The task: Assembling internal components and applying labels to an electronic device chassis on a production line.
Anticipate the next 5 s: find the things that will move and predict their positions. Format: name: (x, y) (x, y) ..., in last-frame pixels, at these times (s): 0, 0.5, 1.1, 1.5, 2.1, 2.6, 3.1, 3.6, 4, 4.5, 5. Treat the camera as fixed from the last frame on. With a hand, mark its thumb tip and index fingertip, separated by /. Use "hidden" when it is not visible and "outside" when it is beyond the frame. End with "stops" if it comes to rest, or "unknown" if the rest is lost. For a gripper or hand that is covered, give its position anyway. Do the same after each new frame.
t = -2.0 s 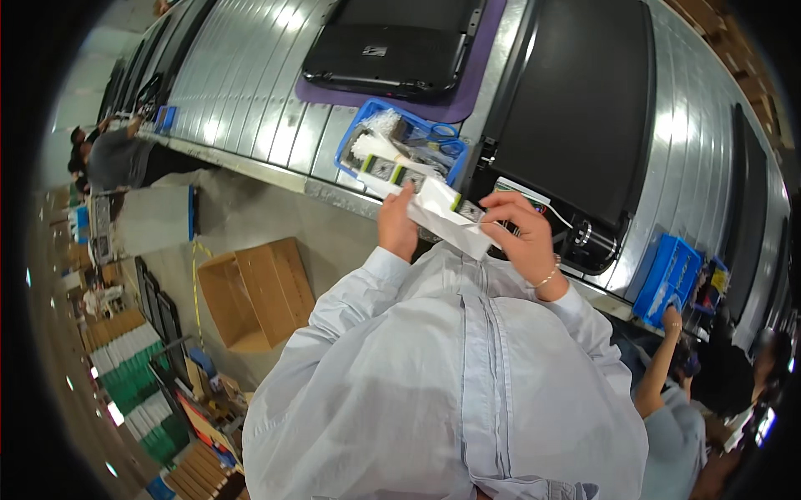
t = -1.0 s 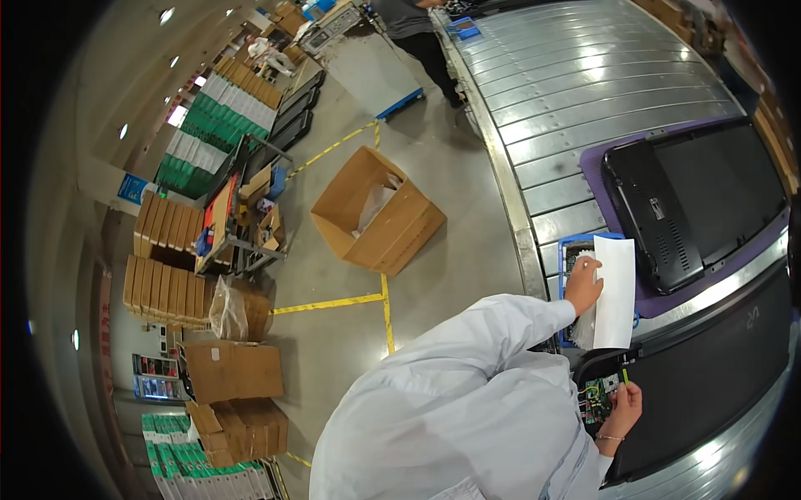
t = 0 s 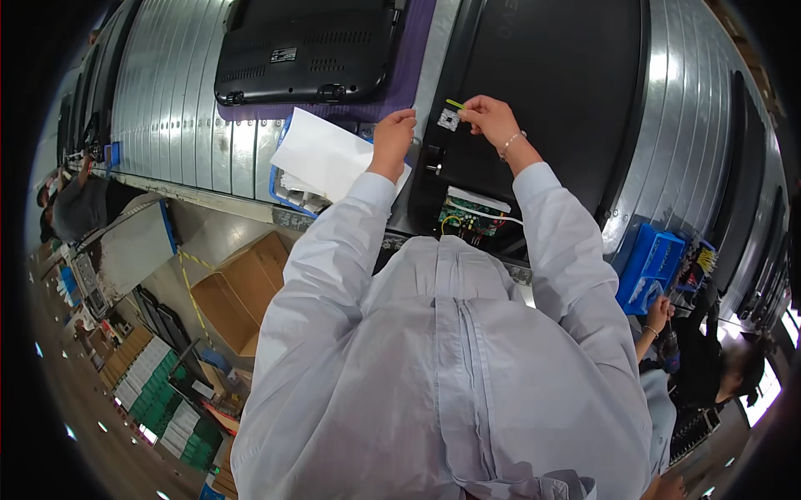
left hand: (417, 119)/(417, 113) (431, 138)/(431, 128) (423, 139)/(427, 131) (424, 139)/(427, 130) (442, 117)/(436, 121) (444, 121)/(436, 122) (446, 122)/(437, 122) (444, 122)/(435, 122) (439, 101)/(425, 100) (448, 121)/(431, 114) (406, 263)/(405, 252)
right hand: (459, 113)/(463, 112) (450, 108)/(453, 108) (450, 107)/(453, 108) (450, 107)/(453, 107) (453, 108)/(457, 109) (451, 106)/(456, 106) (456, 104)/(461, 105) (454, 104)/(461, 103) (508, 125)/(507, 128) (525, 199)/(522, 198) (483, 237)/(481, 238)

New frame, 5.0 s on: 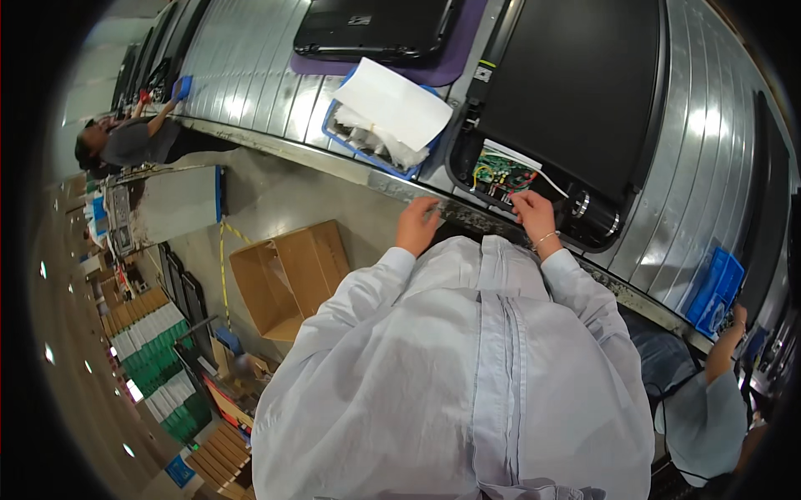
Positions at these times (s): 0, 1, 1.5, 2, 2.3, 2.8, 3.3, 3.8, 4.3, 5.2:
white zip tie: hidden (433, 190) (449, 208) (511, 227) (555, 257) (544, 228) hidden hidden hidden (543, 209)
white motor cable: (541, 174) (541, 174) (541, 174) (541, 174) (541, 174) (544, 193) (528, 183) (511, 173) (527, 181) (561, 199)
left hand: (437, 215)/(437, 202) (381, 144)/(397, 125) (436, 206)/(447, 206) (509, 206)/(509, 209) (550, 165)/(555, 162) (536, 184)/(538, 185) (547, 207)/(541, 205) (552, 192)/(548, 188) (541, 212)/(541, 206) (539, 203)/(537, 202)
right hand: (516, 196)/(513, 199) (440, 205)/(447, 207) (453, 240)/(446, 249) (512, 249)/(509, 248) (551, 290)/(548, 293) (547, 244)/(545, 245) (544, 221)/(545, 223) (543, 213)/(549, 213) (537, 219)/(541, 218) (543, 218)/(544, 219)

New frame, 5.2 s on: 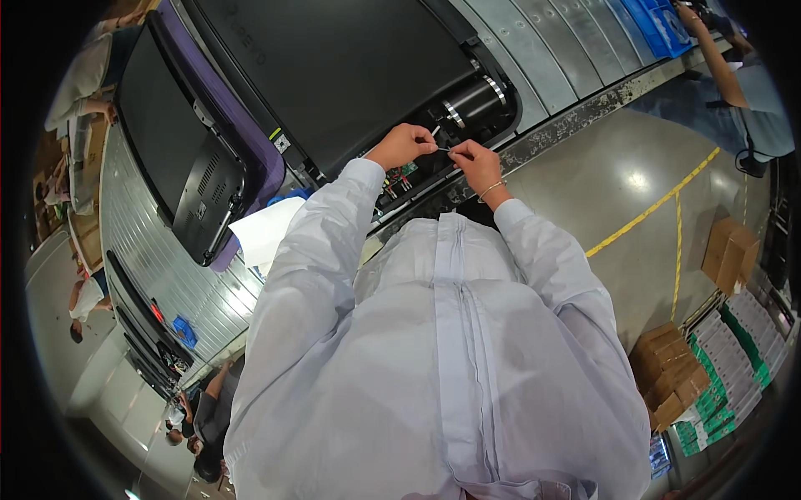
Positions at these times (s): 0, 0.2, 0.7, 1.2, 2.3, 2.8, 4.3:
white motor cable: (434, 132) (434, 133) (433, 134) (432, 136) (407, 167) stops
left hand: (434, 149)/(432, 150) (434, 151)/(433, 152) (434, 153)/(431, 153) (438, 164)/(437, 161) (437, 171)/(434, 170) (430, 255)/(429, 252) (298, 428)/(278, 420)
right hand: (451, 154)/(454, 152) (448, 156)/(451, 154) (446, 157)/(449, 156) (444, 164)/(442, 160) (430, 171)/(432, 165) (473, 432)/(453, 439) (342, 308)/(341, 303)

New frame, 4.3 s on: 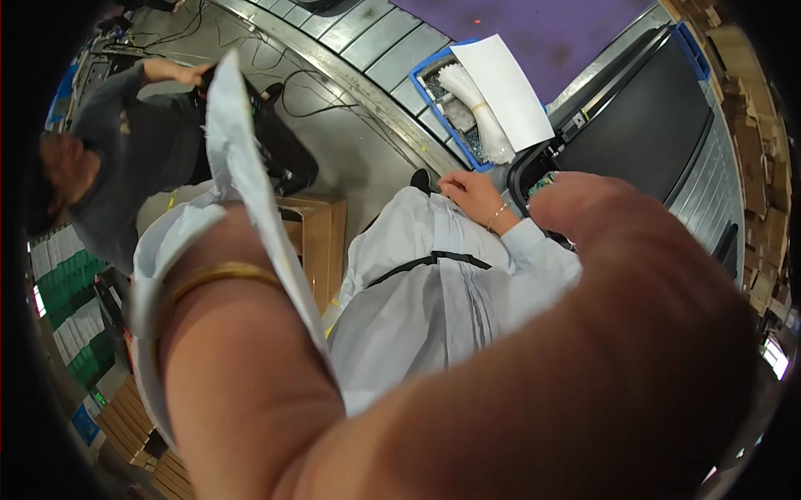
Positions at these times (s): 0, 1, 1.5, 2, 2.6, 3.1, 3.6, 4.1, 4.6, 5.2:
white label backing sheet: (503, 92) (503, 92) (492, 93) (470, 101) (482, 109) (482, 93) stops
white zip tie: hidden hidden hidden hidden hidden (517, 102) (537, 179) (545, 237) (526, 227) (522, 226)
left hand: (517, 258)/(553, 223) (384, 189)/(368, 203) (459, 143)/(464, 116) (466, 125)/(493, 113) (485, 133)/(496, 127) (527, 114)/(533, 102) (520, 171)/(521, 174) (559, 205)/(565, 200) (540, 213)/(559, 218) (540, 208)/(552, 209)
right hand: (444, 190)/(443, 185) (489, 190)/(485, 184) (520, 115)/(525, 106) (503, 74)/(503, 62) (495, 66)/(501, 67) (535, 91)/(535, 98) (524, 179)/(519, 179) (539, 250)/(536, 250) (520, 240)/(515, 240) (517, 234)/(511, 236)

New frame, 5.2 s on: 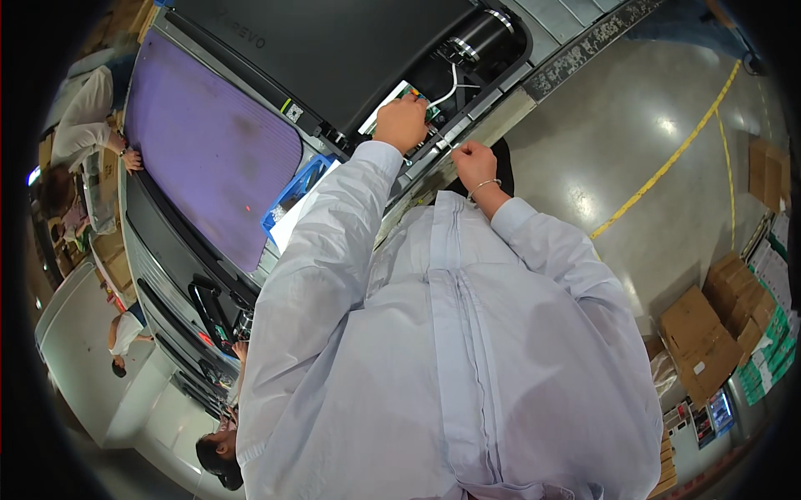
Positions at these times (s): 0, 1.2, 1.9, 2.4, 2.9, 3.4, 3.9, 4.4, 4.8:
white zip tie: (447, 141) (432, 131) (416, 131) (418, 133) (422, 139) (426, 129) (419, 129) (417, 132) (413, 132)
white motor cable: (446, 97) (443, 100) (426, 122) (427, 123) (436, 113) stops
left hand: (419, 127)/(420, 109) (414, 129)/(415, 118) (404, 133)/(406, 124) (405, 124)/(407, 124) (409, 134)/(410, 130) (419, 129)/(416, 128) (413, 125)/(416, 116) stops
right hand: (456, 149)/(460, 154) (440, 139)/(442, 108) (434, 137)/(426, 131) (427, 140)/(417, 131) (425, 142)/(428, 130) (425, 133)/(431, 133) (422, 135)/(428, 133) (418, 138)/(422, 135) (416, 138)/(419, 135)

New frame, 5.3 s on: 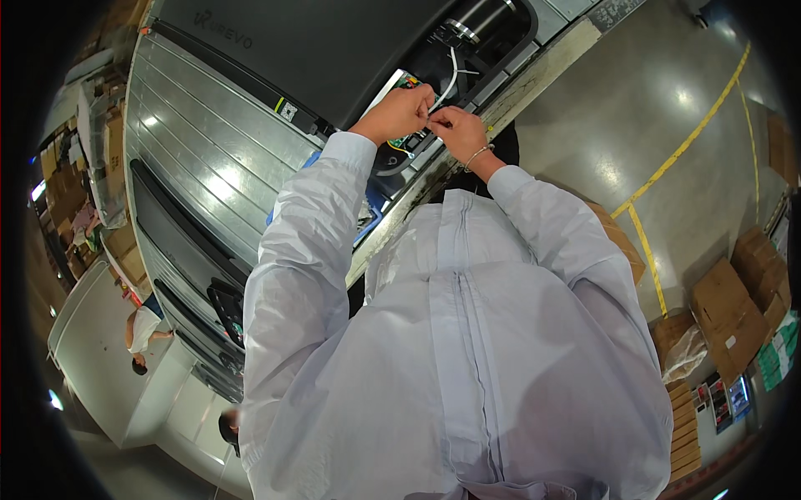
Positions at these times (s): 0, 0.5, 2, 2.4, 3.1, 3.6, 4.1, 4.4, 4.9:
white motor cable: (448, 89) (448, 89) (448, 89) (431, 111) (421, 117) (411, 120) (406, 120) (403, 121) (393, 122)
blue-handled scissors: (307, 179) (307, 179) (307, 179) (307, 179) (307, 179) (307, 179) (307, 179) (301, 179) (347, 168)
left hand: (423, 115)/(425, 106) (420, 118)/(424, 108) (427, 126)/(429, 125) (430, 128)/(429, 127) (444, 122)/(442, 121) (430, 122)/(425, 119) (407, 195)/(410, 191) (378, 234)/(384, 226) (360, 172)/(369, 153)
right hand: (430, 126)/(434, 121) (431, 126)/(434, 122) (442, 127)/(442, 129) (443, 98)/(431, 102) (440, 110)/(434, 110) (433, 113)/(431, 112) (322, 161)/(313, 160) (303, 173)/(302, 164) (391, 208)/(380, 191)

